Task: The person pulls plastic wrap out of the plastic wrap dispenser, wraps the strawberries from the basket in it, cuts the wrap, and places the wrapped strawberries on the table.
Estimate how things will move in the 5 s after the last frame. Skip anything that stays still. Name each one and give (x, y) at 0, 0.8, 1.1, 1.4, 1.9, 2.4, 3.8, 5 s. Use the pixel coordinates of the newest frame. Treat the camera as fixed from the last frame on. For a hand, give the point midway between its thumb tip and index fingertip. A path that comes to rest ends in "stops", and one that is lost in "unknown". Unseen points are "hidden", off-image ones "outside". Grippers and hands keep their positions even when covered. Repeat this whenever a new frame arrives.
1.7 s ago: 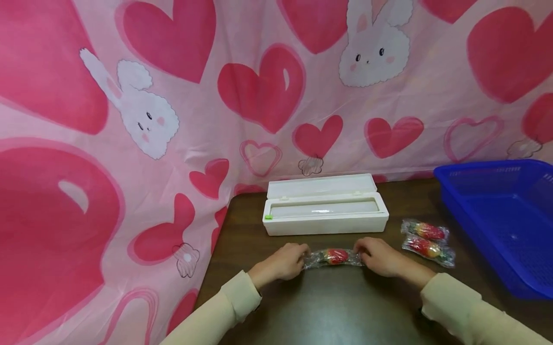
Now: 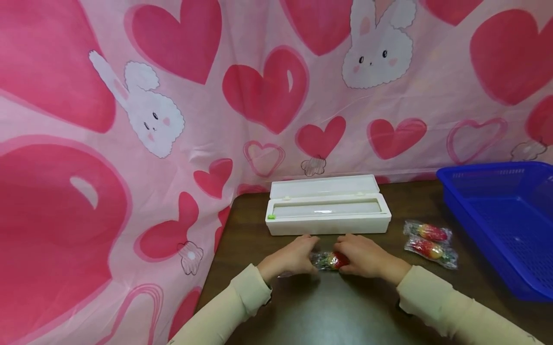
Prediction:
strawberry in clear plastic wrap: (332, 261) (331, 250) (331, 250) (331, 247) (332, 243) (335, 251) stops
left hand: (319, 261) (331, 254) (332, 250) (332, 245) (332, 241) (334, 251) (332, 247) (332, 243)
right hand: (338, 265) (337, 259) (336, 257) (335, 255) (334, 248) (342, 258) (337, 250) (342, 256)

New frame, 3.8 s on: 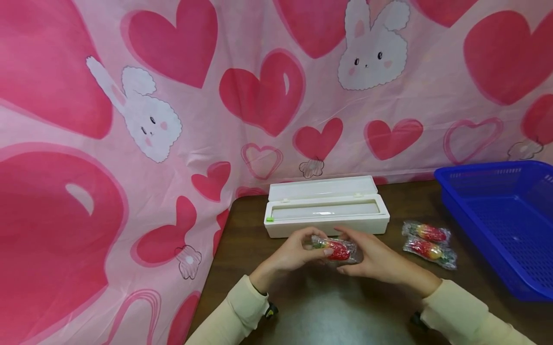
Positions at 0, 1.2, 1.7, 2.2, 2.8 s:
left hand: (331, 249) (330, 245) (337, 254) (335, 266) unknown
right hand: (336, 251) (340, 258) (341, 261) (340, 267) unknown

